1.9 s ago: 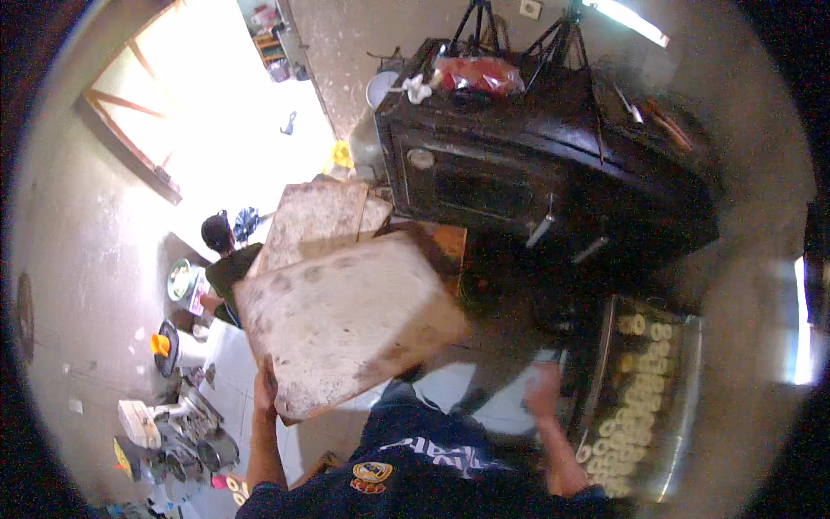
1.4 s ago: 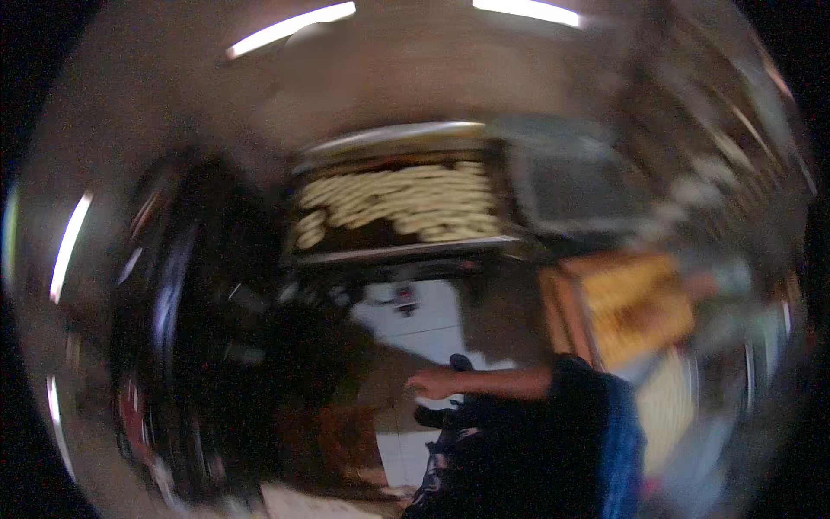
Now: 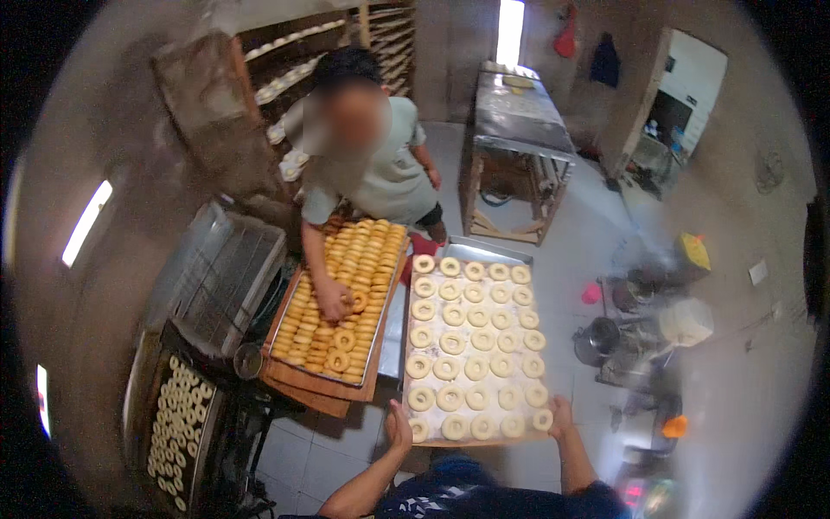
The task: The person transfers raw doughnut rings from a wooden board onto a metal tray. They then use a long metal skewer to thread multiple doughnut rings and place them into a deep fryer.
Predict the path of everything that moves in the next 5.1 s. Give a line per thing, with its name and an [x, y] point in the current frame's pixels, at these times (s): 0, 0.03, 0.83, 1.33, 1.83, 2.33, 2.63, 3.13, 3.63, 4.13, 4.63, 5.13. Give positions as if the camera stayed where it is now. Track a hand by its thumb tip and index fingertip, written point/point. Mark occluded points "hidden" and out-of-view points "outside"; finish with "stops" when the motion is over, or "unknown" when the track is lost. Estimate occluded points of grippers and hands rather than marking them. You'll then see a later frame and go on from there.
floured wooden board of doughnut rings: [477, 348] [475, 351] outside outside [242, 513] outside outside outside outside outside outside outside
raw doughnut ring: [423, 263] [423, 263] [423, 263] [423, 263] [214, 456] [206, 446] hidden hidden hidden hidden hidden hidden
raw doughnut ring: [424, 287] [424, 287] [424, 287] [424, 287] [424, 287] [424, 287] [221, 480] hidden hidden hidden hidden hidden
left hand: [392, 398]/[401, 405] [389, 404]/[399, 409] outside outside outside outside outside outside outside outside outside outside
right hand: [553, 390]/[536, 392] [552, 396]/[535, 397] [377, 472]/[376, 471] [317, 510]/[322, 518] [227, 455]/[220, 461] [208, 451]/[209, 447] [228, 473]/[224, 474] [217, 452]/[215, 449] [223, 464]/[221, 462] [255, 516]/[248, 514] [204, 454]/[192, 451] [237, 455]/[231, 458]

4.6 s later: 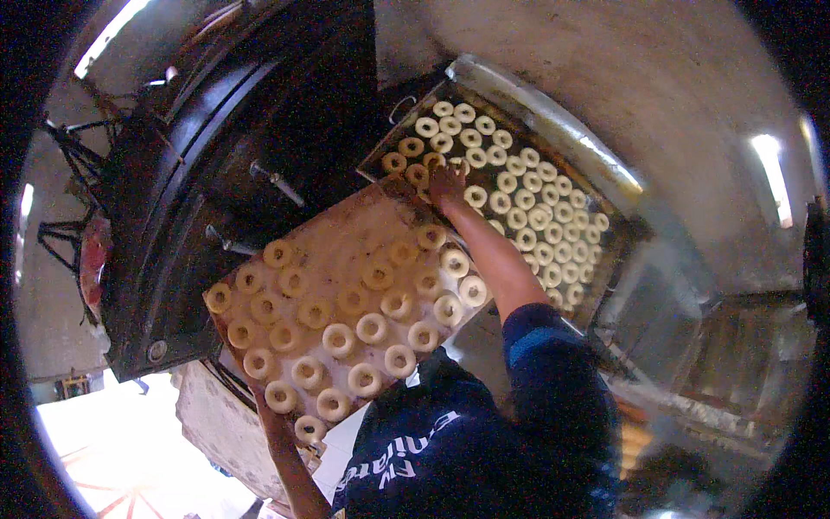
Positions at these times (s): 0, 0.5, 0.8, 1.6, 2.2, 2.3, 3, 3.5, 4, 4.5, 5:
raw doughnut ring: hidden [427, 233] [445, 190] hidden hidden hidden hidden hidden hidden hidden hidden
raw doughnut ring: hidden [404, 250] [404, 250] [438, 187] hidden hidden hidden hidden hidden hidden hidden
raw doughnut ring: [454, 262] [454, 262] [454, 262] [454, 262] [441, 200] [450, 185] hidden hidden hidden hidden hidden
raw doughnut ring: [472, 291] [472, 291] [472, 291] [472, 291] [472, 291] [472, 291] [472, 291] [472, 291] [472, 291] [459, 214] hidden
raw doughnut ring: [447, 309] [447, 309] [447, 309] [447, 309] [447, 309] [447, 309] [447, 309] [447, 309] [447, 309] [447, 309] [441, 280]
left hand: [254, 384]/[268, 371] [250, 375]/[264, 361] [255, 386]/[266, 370] [268, 394]/[269, 380] [260, 389]/[269, 374] [267, 389]/[263, 376] [258, 390]/[252, 376] [266, 395]/[257, 383] [268, 396]/[274, 382] [264, 392]/[280, 377] [265, 389]/[279, 374]
right hand: [429, 182]/[428, 161] [441, 234]/[431, 221] [442, 197]/[444, 177] [436, 190]/[441, 171] [445, 202]/[446, 180] [448, 191]/[449, 170] [544, 215]/[546, 213] [526, 208]/[529, 208] [447, 209]/[445, 203] [453, 222]/[455, 199] [442, 277]/[439, 253]

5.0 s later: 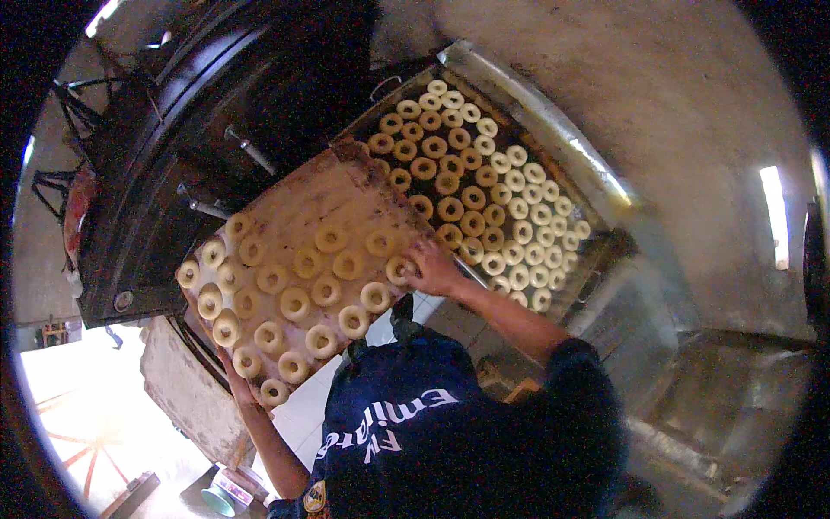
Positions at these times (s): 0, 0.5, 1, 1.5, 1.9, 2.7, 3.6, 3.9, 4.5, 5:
floured wooden board of doughnut rings: [309, 270] [309, 277] [279, 316] [239, 325] [224, 306] [233, 261] hidden hidden hidden hidden
long thin turning stick: hidden hidden hidden hidden [303, 271] [482, 181] [533, 198] [540, 203] [588, 249] [572, 268]
long thin turning stick: hidden hidden hidden hidden hidden hidden [489, 139] [476, 132] [556, 235] [555, 225]
raw doughnut ring: [401, 270] [435, 184] hidden hidden hidden hidden hidden hidden hidden hidden
left hand: [215, 349]/[232, 337] [212, 361]/[228, 348] [233, 418]/[239, 402] [271, 404]/[270, 392] [262, 371]/[263, 365] [318, 223]/[312, 218] [483, 142]/[480, 140] [467, 137]/[472, 134] [547, 227]/[550, 224] [548, 223]/[549, 218]
right hand: [405, 266]/[406, 241] [427, 193]/[432, 179] [384, 256]/[378, 246] [365, 253]/[366, 249] [317, 253]/[321, 251] [478, 215]/[483, 208] [541, 229]/[540, 216] [548, 246]/[550, 232] [585, 268]/[585, 270] [566, 294]/[568, 294]

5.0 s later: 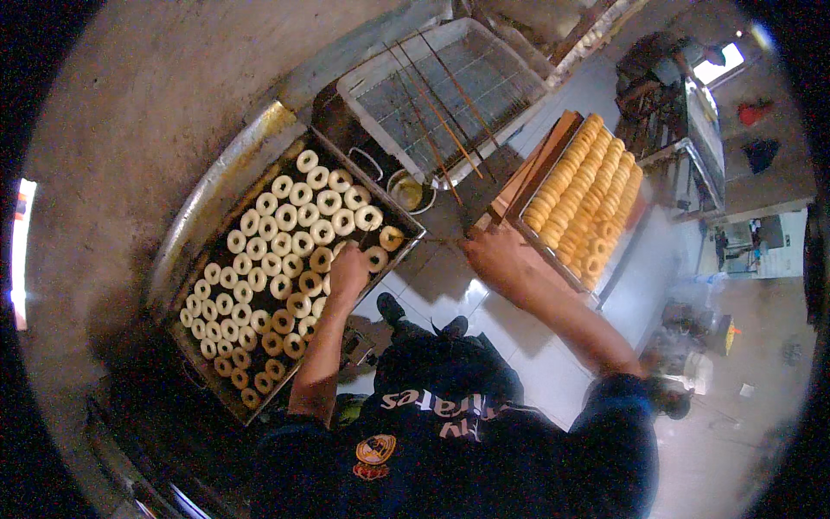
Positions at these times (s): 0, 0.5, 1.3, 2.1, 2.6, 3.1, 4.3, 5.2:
long thin turning stick: [434, 240] [448, 239] [423, 230] [407, 222] [380, 201] [345, 187] [419, 217] [355, 201]
long thin turning stick: [366, 239] [357, 268] [344, 199] [326, 180] [300, 200] [280, 194] [320, 218] [282, 194]
left hand: [365, 253]/[358, 248] [356, 281]/[349, 275] [340, 212]/[335, 215] [325, 195]/[321, 195] [297, 213]/[294, 211] [281, 207]/[274, 204] [321, 241]/[312, 237] [284, 210]/[278, 203]
right hand: [477, 254]/[476, 247] [487, 254]/[479, 245] [461, 253]/[454, 244] [451, 246]/[438, 231] [414, 224]/[411, 219] [379, 203]/[370, 192] [457, 233]/[440, 223] [404, 215]/[391, 204]

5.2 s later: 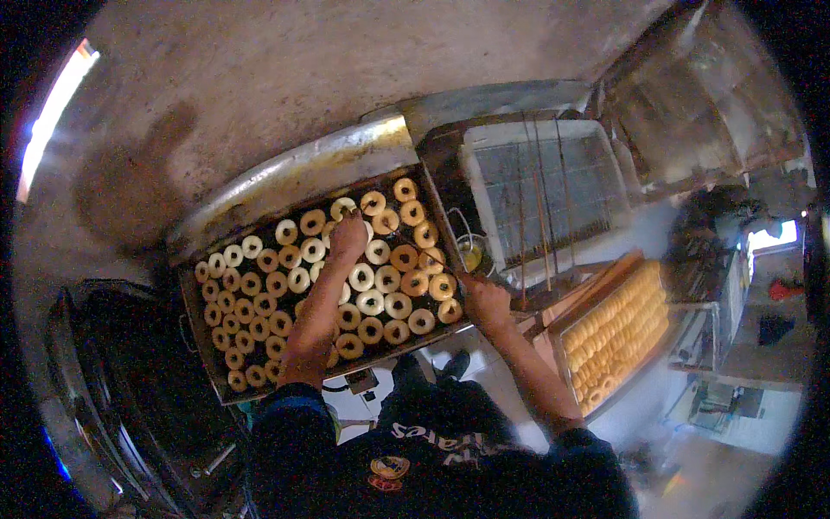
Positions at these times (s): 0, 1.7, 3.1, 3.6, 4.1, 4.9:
long thin turning stick: [434, 259] [484, 313] [416, 268] [418, 311] [366, 280] [370, 266]
long thin turning stick: [361, 208] [363, 326] [329, 271] [338, 298] [286, 254] [285, 253]
left hand: [357, 226]/[353, 214] [378, 342]/[372, 335] [338, 281]/[332, 279] [335, 320]/[332, 320] [300, 264]/[295, 265] [287, 268]/[285, 274]
right hand: [474, 297]/[466, 279] [537, 330]/[525, 318] [464, 287]/[452, 273] [461, 318]/[448, 309] [415, 288]/[401, 276] [397, 279]/[385, 264]

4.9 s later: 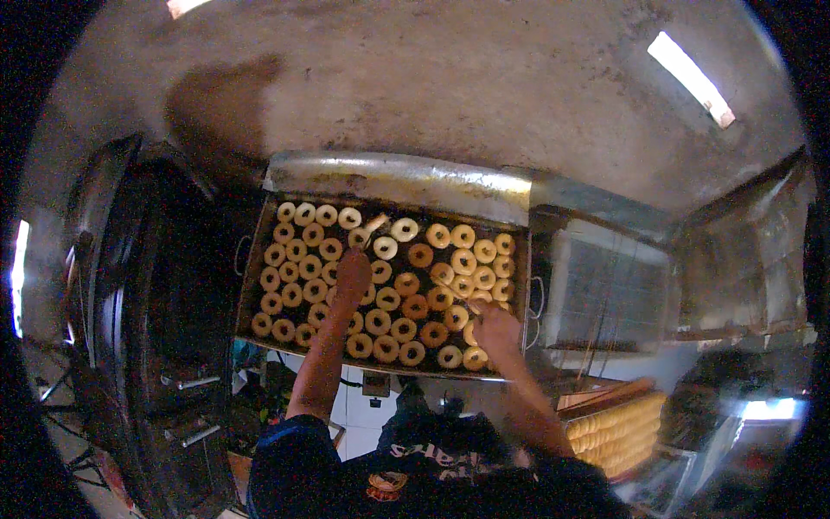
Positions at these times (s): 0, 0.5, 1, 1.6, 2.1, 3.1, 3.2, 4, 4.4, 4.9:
long thin turning stick: [453, 292] [447, 311] [470, 358] [506, 365] [479, 304] [498, 387] [486, 377] [411, 299] [411, 317] [440, 366]
long thin turning stick: [367, 241] [362, 283] [381, 324] [412, 341] [389, 244] [417, 342] [403, 347] [338, 247] [350, 279] [356, 318]
left hand: [362, 255]/[357, 259] [356, 306]/[354, 312] [382, 345]/[377, 339] [407, 366]/[406, 359] [382, 266]/[378, 260] [414, 357]/[411, 352] [399, 362]/[396, 357] [336, 256]/[330, 257] [344, 296]/[339, 285] [353, 335]/[349, 328]
right hand: [471, 314]/[467, 297] [480, 342]/[475, 326] [507, 379]/[500, 365] [542, 380]/[538, 372] [499, 343]/[497, 325] [527, 406]/[531, 397] [517, 405]/[519, 391] [438, 327]/[431, 309] [446, 356]/[444, 341] [472, 390]/[466, 373]

